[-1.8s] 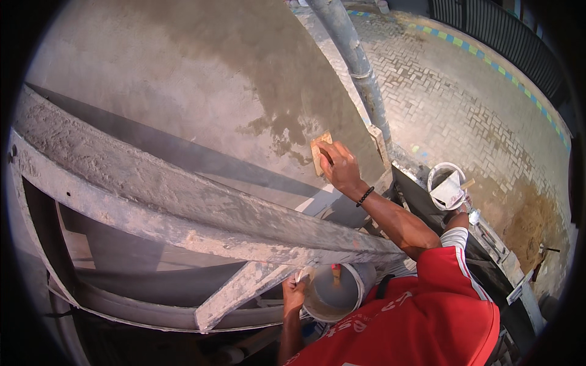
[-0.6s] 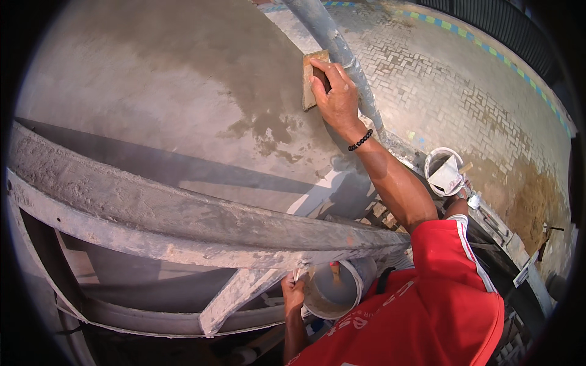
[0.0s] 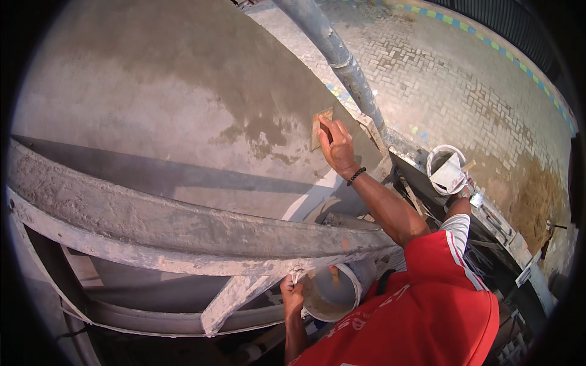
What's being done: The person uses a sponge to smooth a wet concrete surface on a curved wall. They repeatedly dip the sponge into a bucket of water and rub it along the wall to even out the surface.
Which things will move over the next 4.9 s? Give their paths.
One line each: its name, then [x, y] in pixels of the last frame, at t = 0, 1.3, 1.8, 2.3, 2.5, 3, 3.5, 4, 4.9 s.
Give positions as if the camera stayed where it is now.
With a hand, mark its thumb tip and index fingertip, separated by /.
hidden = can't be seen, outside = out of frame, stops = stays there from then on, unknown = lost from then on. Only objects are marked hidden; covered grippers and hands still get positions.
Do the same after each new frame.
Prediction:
small wooden hand float: [321, 128] [335, 116] [331, 112] [329, 106] [323, 143] [329, 160] [348, 262] [310, 294] [336, 281]
grey plastic water bucket: [333, 290] [328, 292] [325, 293] [329, 291] [333, 288] [339, 283] [343, 275] [337, 274] [335, 274]
left hand: [300, 282]/[303, 272] [296, 286]/[297, 270] [296, 284]/[298, 272] [298, 284]/[301, 274] [299, 280]/[302, 275] [307, 279]/[312, 273] [312, 273]/[315, 262] [310, 275]/[309, 256] [308, 276]/[306, 257]
right hand: [322, 130]/[322, 118] [336, 123]/[337, 108] [332, 122]/[333, 107] [330, 116]/[331, 101] [326, 143]/[325, 131] [334, 158]/[331, 146] [359, 262]/[336, 223] [326, 302]/[310, 300] [330, 287]/[331, 281]

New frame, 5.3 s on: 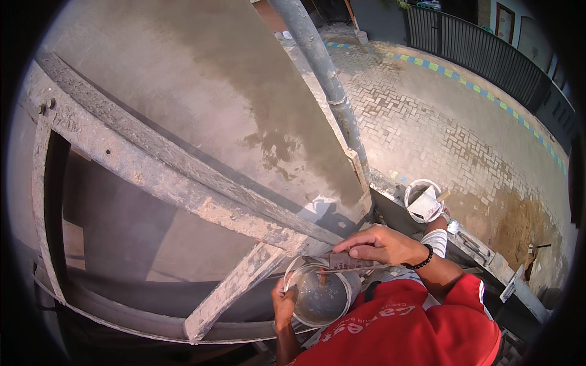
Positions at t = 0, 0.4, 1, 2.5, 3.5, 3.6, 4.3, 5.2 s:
small wooden hand float: [346, 262] [358, 184] [319, 165] [320, 181] [317, 152] [316, 158] [325, 147] [328, 154]
grey plastic water bucket: [320, 293] [319, 298] [321, 305] [320, 310] [320, 309] [319, 308] [321, 304] [322, 301]
left hand: [293, 291]/[293, 273] [289, 294]/[290, 277] [288, 299]/[288, 295] [286, 302]/[286, 303] [286, 298]/[287, 294] [285, 298]/[287, 294] [288, 297]/[292, 290] [290, 295]/[292, 283]
right hand: [351, 253]/[336, 245] [359, 192]/[360, 176] [322, 169]/[320, 155] [322, 179]/[320, 166] [319, 165]/[320, 151] [316, 169]/[318, 154] [328, 150]/[330, 133] [333, 155]/[331, 140]

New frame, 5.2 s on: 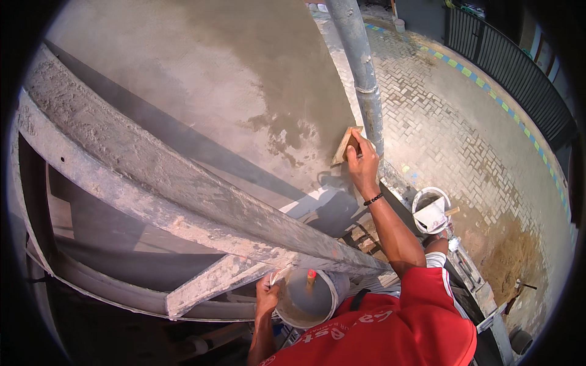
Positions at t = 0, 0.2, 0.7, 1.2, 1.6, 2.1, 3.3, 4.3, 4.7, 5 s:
small wooden hand float: [346, 145] [347, 113] [346, 103] [346, 106] [358, 120] [353, 116] [348, 132] [346, 139] [346, 161] [333, 175]
left hand: [277, 283]/[282, 271] [278, 288]/[283, 276] [282, 287]/[287, 284] [282, 287]/[287, 283] [280, 286]/[285, 270] [278, 283]/[282, 267] [275, 288]/[279, 277] stops
right hand: [352, 148]/[353, 131] [354, 112]/[355, 94] [357, 107]/[350, 87] [356, 111]/[347, 92] [364, 125]/[358, 105] [360, 122]/[356, 101] [353, 138]/[355, 120] [351, 149]/[357, 134] [349, 165]/[353, 152] [336, 176]/[338, 163]

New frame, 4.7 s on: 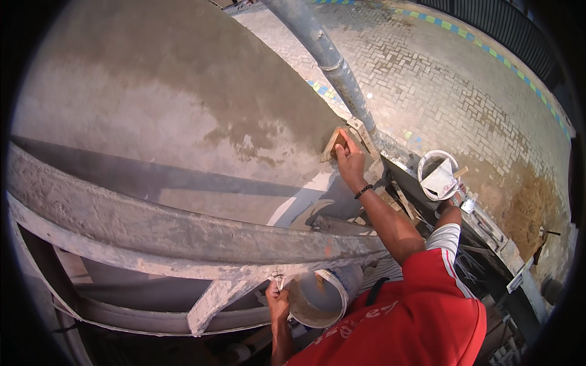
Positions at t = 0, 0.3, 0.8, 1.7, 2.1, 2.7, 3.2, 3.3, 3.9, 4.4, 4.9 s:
small wooden hand float: [334, 144] [324, 161] [325, 157] [320, 166] [332, 138] [320, 170] [321, 174] [328, 146] [309, 125] [313, 117] [317, 113]
right hand: [339, 147]/[340, 133] [327, 161]/[326, 147] [330, 159]/[328, 145] [326, 166]/[322, 152] [335, 142]/[335, 127] [324, 172]/[322, 158] [326, 174]/[324, 160] [332, 150]/[333, 135] [313, 125]/[314, 107] [318, 117]/[322, 97] [321, 114]/[322, 94]

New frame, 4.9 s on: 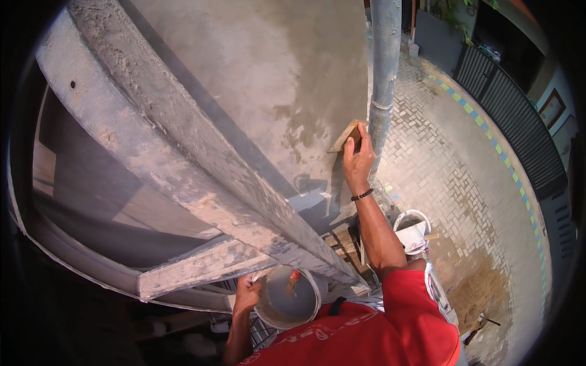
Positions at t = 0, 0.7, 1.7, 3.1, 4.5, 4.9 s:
small wooden hand float: [349, 137] [359, 141] [323, 193] [332, 169] [351, 154] [353, 144]
grey plastic water bucket: [287, 296] [289, 302] [277, 304] [271, 300] [274, 301] [276, 301]
left hand: [258, 283]/[265, 268] [256, 285]/[259, 288] [247, 286]/[250, 278] [245, 282]/[250, 269] [246, 284]/[251, 271] [246, 284]/[251, 276]
right hand: [352, 139]/[360, 123] [362, 148]/[361, 130] [325, 194]/[329, 181] [331, 175]/[339, 161] [352, 157]/[360, 146] [354, 147]/[362, 133]

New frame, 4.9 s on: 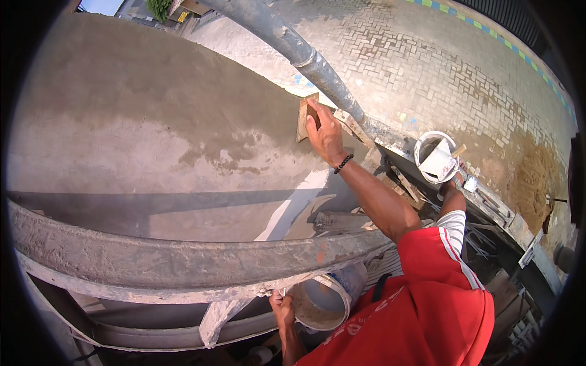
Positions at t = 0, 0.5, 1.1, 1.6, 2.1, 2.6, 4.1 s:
small wooden hand float: [307, 117] [307, 138] [310, 132] [325, 135] [329, 126] [323, 121] [308, 133]
left hand: [289, 296]/[289, 286] [289, 294]/[291, 288] [290, 298]/[290, 286] [290, 300]/[290, 291] [290, 297]/[283, 298] [291, 300]/[288, 298] [285, 300]/[283, 294]
right hand: [310, 119]/[309, 100] [310, 144]/[309, 128] [314, 134]/[311, 119] [329, 138]/[326, 123] [330, 129]/[327, 114] [328, 125]/[326, 110] [313, 136]/[314, 119]

